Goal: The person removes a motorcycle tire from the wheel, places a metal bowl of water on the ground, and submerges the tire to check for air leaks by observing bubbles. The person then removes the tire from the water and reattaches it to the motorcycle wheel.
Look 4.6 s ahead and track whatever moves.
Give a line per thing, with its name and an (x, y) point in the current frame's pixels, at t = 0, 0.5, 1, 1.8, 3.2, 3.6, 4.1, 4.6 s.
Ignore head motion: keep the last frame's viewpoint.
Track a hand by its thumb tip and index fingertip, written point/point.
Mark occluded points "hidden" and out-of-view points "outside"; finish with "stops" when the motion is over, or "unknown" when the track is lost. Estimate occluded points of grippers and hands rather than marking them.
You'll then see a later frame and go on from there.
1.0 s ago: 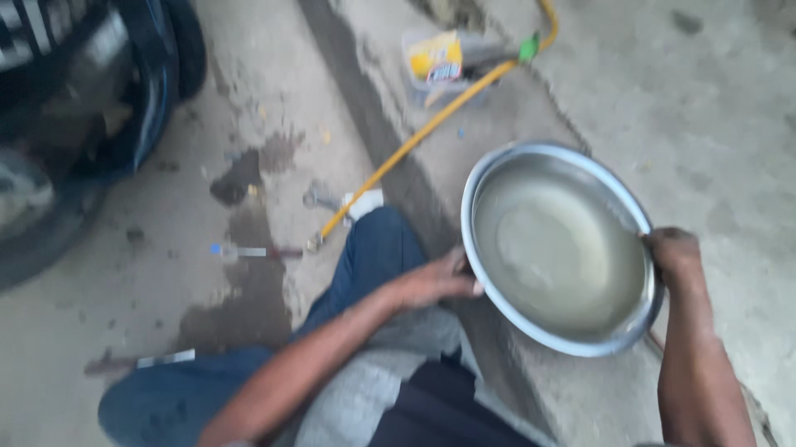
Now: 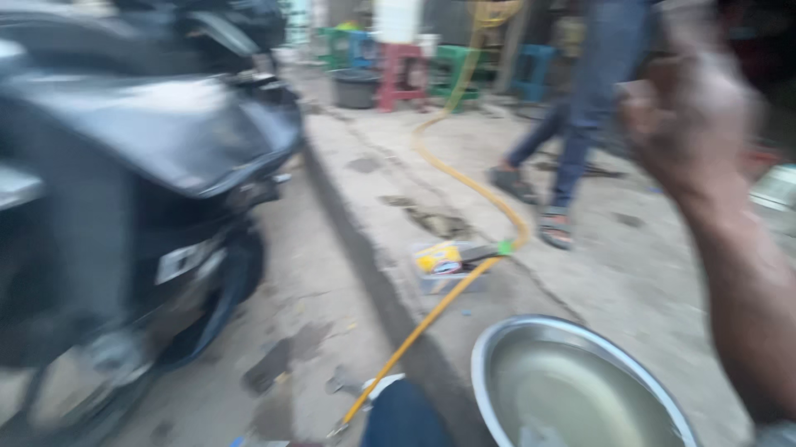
motorcycle rear wheel with black tire: (65, 385) (65, 385) (65, 385) (65, 385) (65, 385) (65, 385) outside outside
right hand: (656, 101)/(682, 36) (613, 199)/(584, 138) (408, 268)/(367, 217) outside (298, 299)/(297, 314) (289, 325)/(283, 318) (31, 432)/(24, 423) (68, 407)/(45, 421)

